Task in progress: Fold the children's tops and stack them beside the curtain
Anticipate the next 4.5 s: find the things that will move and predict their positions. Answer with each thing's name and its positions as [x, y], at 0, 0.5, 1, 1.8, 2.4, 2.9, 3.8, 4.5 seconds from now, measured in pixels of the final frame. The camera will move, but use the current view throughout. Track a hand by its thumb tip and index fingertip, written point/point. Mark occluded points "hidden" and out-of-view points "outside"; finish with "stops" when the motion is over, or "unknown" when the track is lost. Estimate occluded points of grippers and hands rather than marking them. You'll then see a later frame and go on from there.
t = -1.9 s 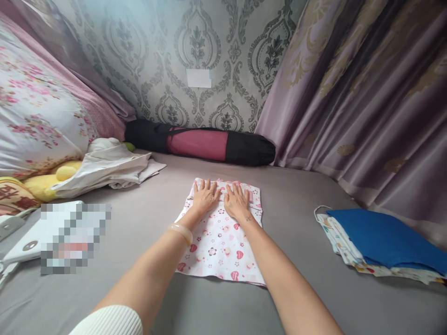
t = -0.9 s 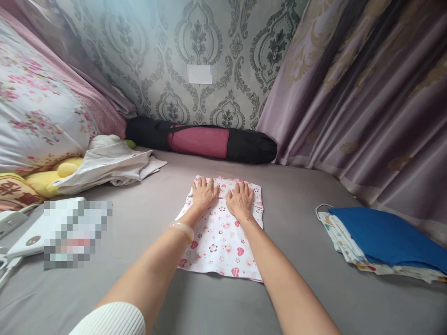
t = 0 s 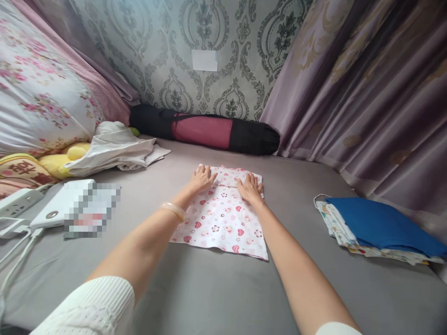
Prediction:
white children's top with pink print: [223, 211] [223, 211] [223, 211] [223, 211] [220, 207] [221, 208] [222, 225] [224, 205]
left hand: [216, 175]/[211, 169] [211, 189]/[209, 179] [208, 195]/[209, 183] [209, 253]/[213, 243] [221, 245]/[216, 246] [189, 236]/[202, 235] [165, 244]/[170, 243] [187, 187]/[186, 188]

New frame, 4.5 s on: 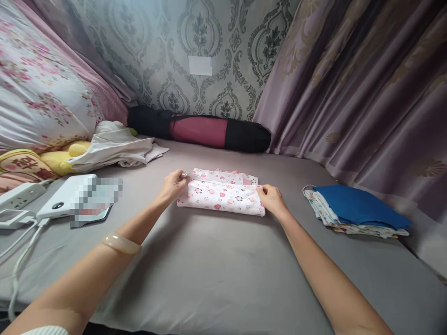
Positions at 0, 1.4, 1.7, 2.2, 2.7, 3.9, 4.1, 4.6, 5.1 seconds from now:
left hand: [188, 178]/[187, 180] [188, 170]/[186, 169] [170, 182]/[169, 181] [91, 208]/[101, 199] [120, 195]/[128, 188] [219, 185]/[219, 177] [218, 186]/[220, 177] [219, 183]/[219, 181] [222, 183]/[222, 176]
right hand: [258, 189]/[257, 193] [258, 180]/[257, 180] [256, 178]/[256, 180] [255, 178]/[256, 181] [258, 177]/[258, 180] [222, 186]/[221, 175] stops

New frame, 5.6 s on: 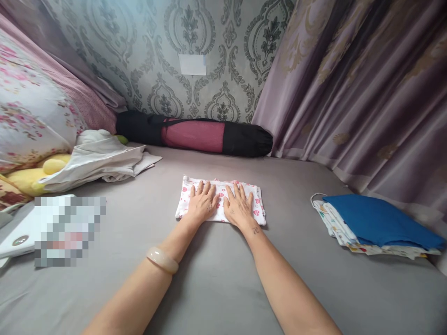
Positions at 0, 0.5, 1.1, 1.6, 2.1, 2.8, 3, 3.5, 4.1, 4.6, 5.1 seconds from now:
left hand: [217, 196]/[215, 186] [217, 196]/[213, 187] [207, 193]/[200, 184] [201, 192]/[195, 185] [196, 189]/[191, 181] [201, 189]/[196, 180] [208, 193]/[202, 184] [208, 193]/[202, 184] [214, 196]/[210, 187] [221, 199]/[219, 189] [220, 199]/[219, 188]
right hand: [226, 199]/[227, 186] [227, 198]/[229, 186] [232, 197]/[235, 187] [241, 196]/[246, 186] [249, 194]/[253, 186] [243, 192]/[248, 183] [239, 195]/[245, 186] [240, 195]/[245, 186] [234, 194]/[237, 184] unknown

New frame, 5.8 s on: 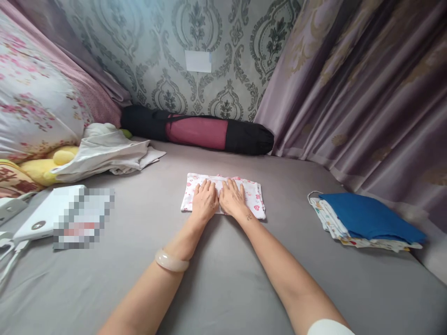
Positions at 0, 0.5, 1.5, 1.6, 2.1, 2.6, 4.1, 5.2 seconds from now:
left hand: [215, 192]/[216, 185] [203, 188]/[206, 185] [182, 182]/[186, 182] [182, 181]/[186, 182] [178, 180]/[182, 181] [181, 178]/[185, 178] [217, 191]/[219, 186] [218, 194]/[219, 187]
right hand: [222, 191]/[223, 181] [213, 187]/[217, 178] [198, 185]/[202, 175] [192, 185]/[196, 175] [187, 186]/[191, 177] [187, 189]/[189, 177] [220, 186]/[223, 178] [231, 190]/[234, 181]

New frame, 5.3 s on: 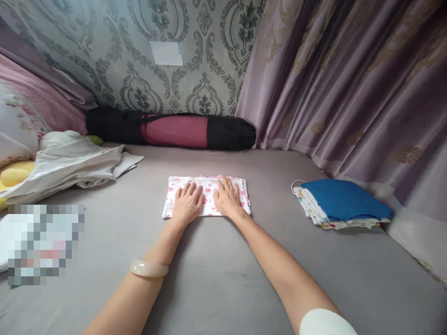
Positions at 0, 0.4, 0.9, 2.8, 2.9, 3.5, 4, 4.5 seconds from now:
white children's top with pink print: [207, 196] [207, 196] [207, 196] [209, 196] [209, 196] [207, 197] [210, 190] [213, 175]
left hand: [202, 196]/[203, 188] [202, 196]/[204, 188] [202, 196]/[204, 188] [193, 185]/[195, 180] [194, 184]/[195, 180] [179, 183]/[177, 182] [180, 172]/[178, 170] [178, 165]/[184, 164]
right hand: [216, 191]/[218, 180] [225, 191]/[228, 180] [226, 190]/[228, 180] [230, 182]/[229, 177] [230, 182]/[229, 177] [237, 180]/[236, 180] [246, 173]/[244, 173] [250, 171]/[243, 169]

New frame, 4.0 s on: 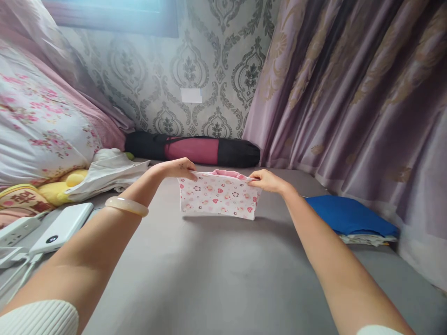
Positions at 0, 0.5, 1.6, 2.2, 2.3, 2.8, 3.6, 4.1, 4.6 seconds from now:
white children's top with pink print: [219, 195] [222, 185] [220, 208] stops
left hand: [197, 180]/[194, 179] [194, 176]/[199, 175] [180, 221]/[190, 219] [223, 204]/[223, 197] [223, 204]/[222, 197] [223, 206]/[224, 198] [217, 202]/[215, 197] [211, 202]/[211, 203] [207, 201]/[207, 197]
right hand: [249, 184]/[247, 184] [253, 183]/[247, 182] [259, 228]/[244, 224] [227, 204]/[227, 194] [227, 204]/[226, 195] [226, 205]/[225, 196] [229, 203]/[230, 195] [233, 203]/[233, 197] [235, 204]/[236, 196]

